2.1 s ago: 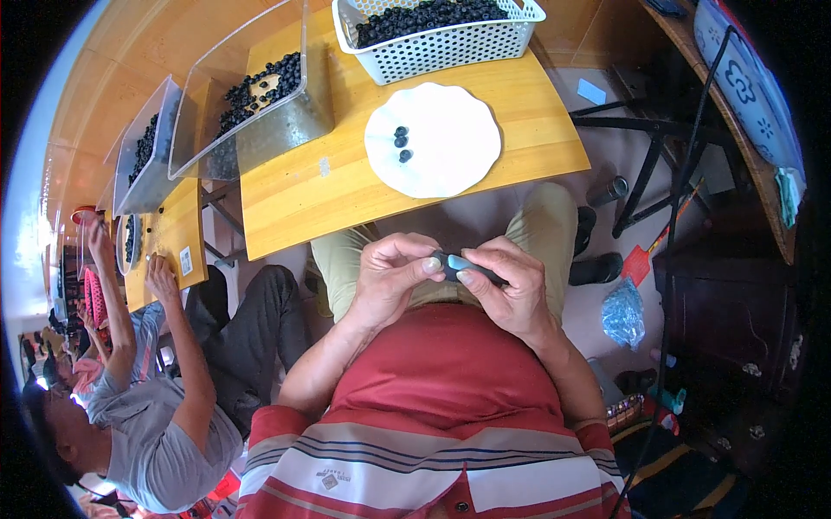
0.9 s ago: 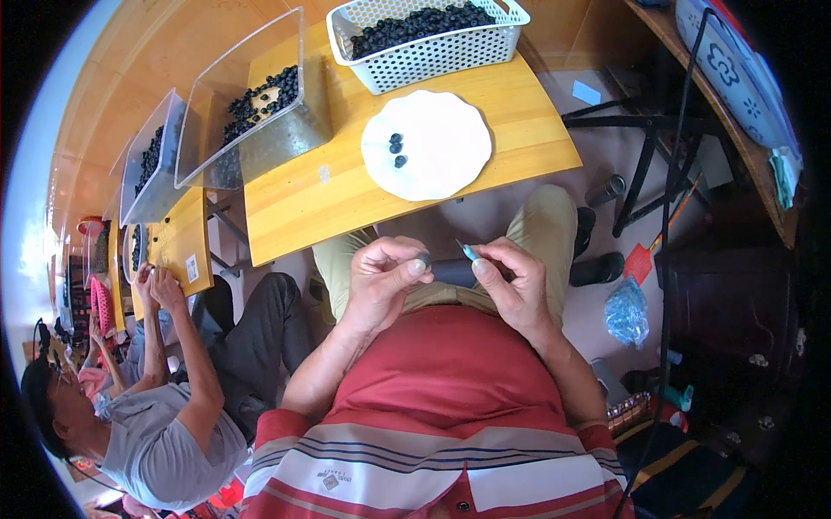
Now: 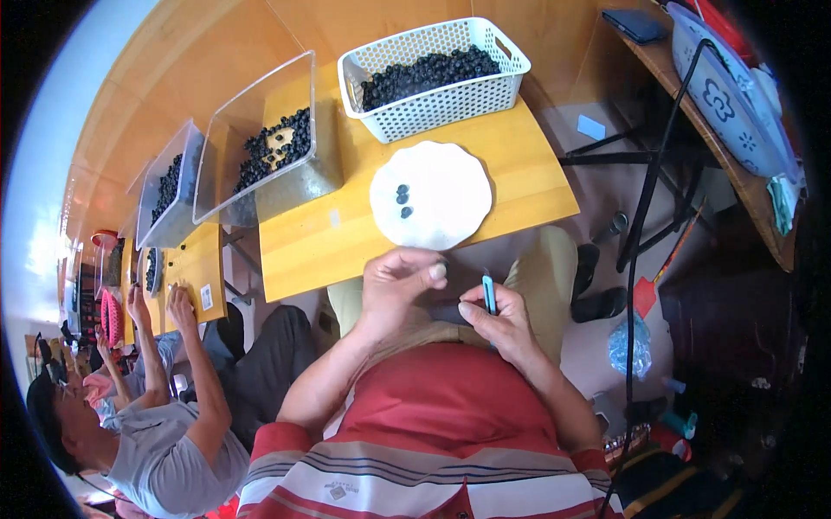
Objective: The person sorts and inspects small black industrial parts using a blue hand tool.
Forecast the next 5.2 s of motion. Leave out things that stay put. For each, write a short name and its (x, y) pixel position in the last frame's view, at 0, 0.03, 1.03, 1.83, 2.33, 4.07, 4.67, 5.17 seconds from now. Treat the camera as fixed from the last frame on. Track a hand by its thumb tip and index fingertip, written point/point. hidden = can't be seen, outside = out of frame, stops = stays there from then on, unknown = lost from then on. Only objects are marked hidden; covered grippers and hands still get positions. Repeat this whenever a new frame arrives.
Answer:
blue hand tool: (490, 293) (491, 294) (489, 290) (496, 288) (489, 274) (443, 291) (449, 298) (450, 306)
small black part: (403, 189) (403, 189) hidden (420, 207) (429, 233) (421, 283) (424, 291) (424, 296)
left hand: (435, 271)/(434, 262) (433, 258)/(432, 249) (404, 193)/(403, 189) (413, 215)/(416, 199) (417, 242)/(422, 225) (421, 295)/(411, 289) (423, 302)/(412, 295) (424, 307)/(413, 300)
right hand: (462, 307)/(463, 306) (464, 306)/(464, 304) (468, 301)/(468, 301) (473, 295)/(473, 295) (469, 276)/(470, 273) (444, 295)/(444, 281) (447, 304)/(446, 290) (446, 312)/(446, 296)

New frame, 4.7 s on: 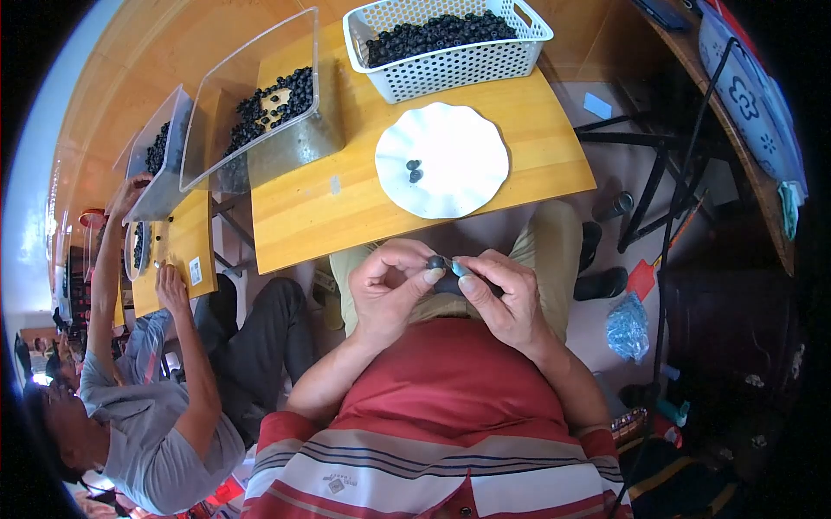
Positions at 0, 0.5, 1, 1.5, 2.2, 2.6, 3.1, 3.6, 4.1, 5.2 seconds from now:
blue hand tool: (464, 271) (463, 280) (468, 274) (490, 264) (512, 262) (495, 266) (501, 268) (495, 256) (479, 253) (458, 261)
small black part: (436, 263) (436, 268) (441, 272) (454, 271) hidden hidden hidden hidden hidden hidden
small black part: (415, 175) (415, 175) (415, 175) (415, 175) (415, 175) (415, 179) (442, 193) (432, 206) (431, 218) (435, 250)
left hand: (435, 275)/(424, 267) (435, 280)/(424, 273) (440, 285)/(429, 274) (453, 282)/(441, 276) (414, 116)/(410, 105) (415, 186)/(411, 178) (436, 202)/(439, 191) (417, 210)/(422, 201) (418, 224)/(419, 211) (419, 255)/(423, 243)
right hand: (462, 278)/(460, 262) (460, 287)/(460, 269) (462, 282)/(458, 271) (470, 270)/(465, 283) (491, 267)/(486, 277) (477, 272)/(474, 280) (482, 270)/(481, 280) (475, 259)/(476, 268) (462, 255)/(465, 251) (458, 265)/(460, 250)

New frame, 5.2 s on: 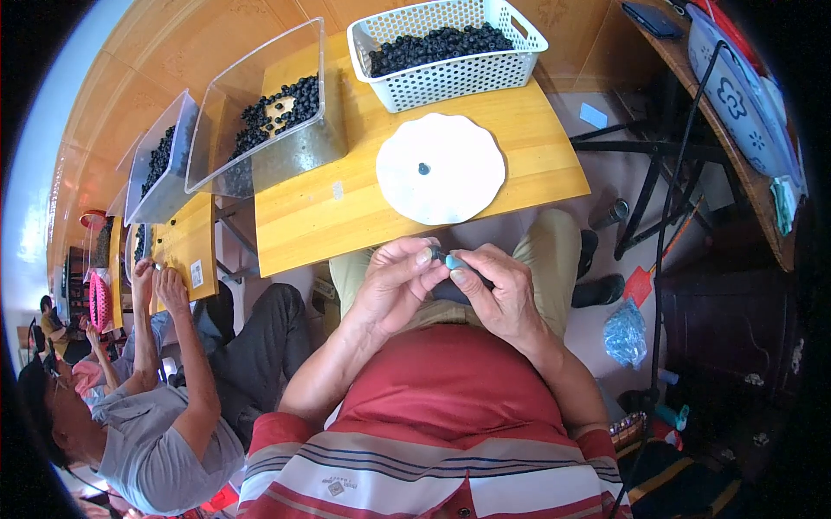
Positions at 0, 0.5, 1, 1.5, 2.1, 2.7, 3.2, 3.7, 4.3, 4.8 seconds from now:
blue hand tool: (457, 263) (459, 265) (457, 272) (467, 267) (485, 254) (498, 267) (549, 196) (511, 134) (483, 53) (496, 187)
small black part: (435, 252) (434, 256) (435, 260) (441, 263) (448, 246) (466, 105) (466, 105) hidden hidden hidden
small black part: (423, 169) (423, 169) (423, 169) (423, 169) (423, 169) (423, 169) hidden hidden (433, 180) (435, 185)
left hand: (419, 257)/(423, 246) (418, 259)/(421, 249) (420, 264)/(421, 252) (427, 269)/(426, 259) (437, 254)/(439, 242) (419, 122)/(417, 106) (424, 180)/(421, 172) (429, 177)/(430, 171) (436, 190)/(440, 178) (426, 192)/(429, 180)
right hand: (457, 267)/(458, 252) (459, 274)/(457, 259) (454, 278)/(456, 262) (455, 273)/(455, 258) (464, 258)/(461, 267) (475, 270)/(474, 274) (529, 193)/(533, 197) (514, 143)/(522, 137) (469, 59)/(482, 44) (478, 188)/(483, 172)

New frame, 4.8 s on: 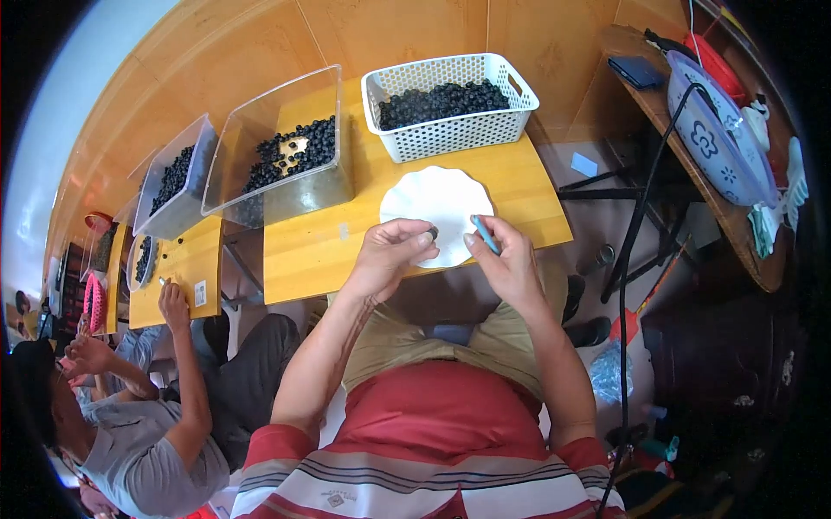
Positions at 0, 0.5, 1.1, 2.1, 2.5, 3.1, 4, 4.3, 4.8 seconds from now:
blue hand tool: (486, 235) (448, 266) (452, 274) (452, 268) (454, 287) (454, 281) (492, 202) (506, 215) (504, 285)
white scalloped plate: (438, 217) (438, 217) (438, 217) (438, 217) (438, 217) (438, 217) (443, 217) (443, 227) (437, 236)
small black part: (432, 232) (425, 249) (433, 262) (420, 273) (427, 277) hidden hidden hidden hidden
left hand: (424, 238)/(427, 227) (415, 254)/(420, 243) (419, 267)/(426, 257) (408, 279)/(414, 277) (415, 282)/(422, 278) (419, 287)/(427, 288) (414, 308)/(413, 308) (409, 311)/(408, 311) (403, 317)/(404, 316)
right hand: (470, 236)/(475, 221) (444, 272)/(445, 258) (449, 280)/(451, 265) (452, 272)/(449, 259) (433, 292)/(435, 270) (436, 282)/(441, 268) (482, 209)/(489, 192) (486, 221)/(492, 191) (489, 254)/(496, 238)

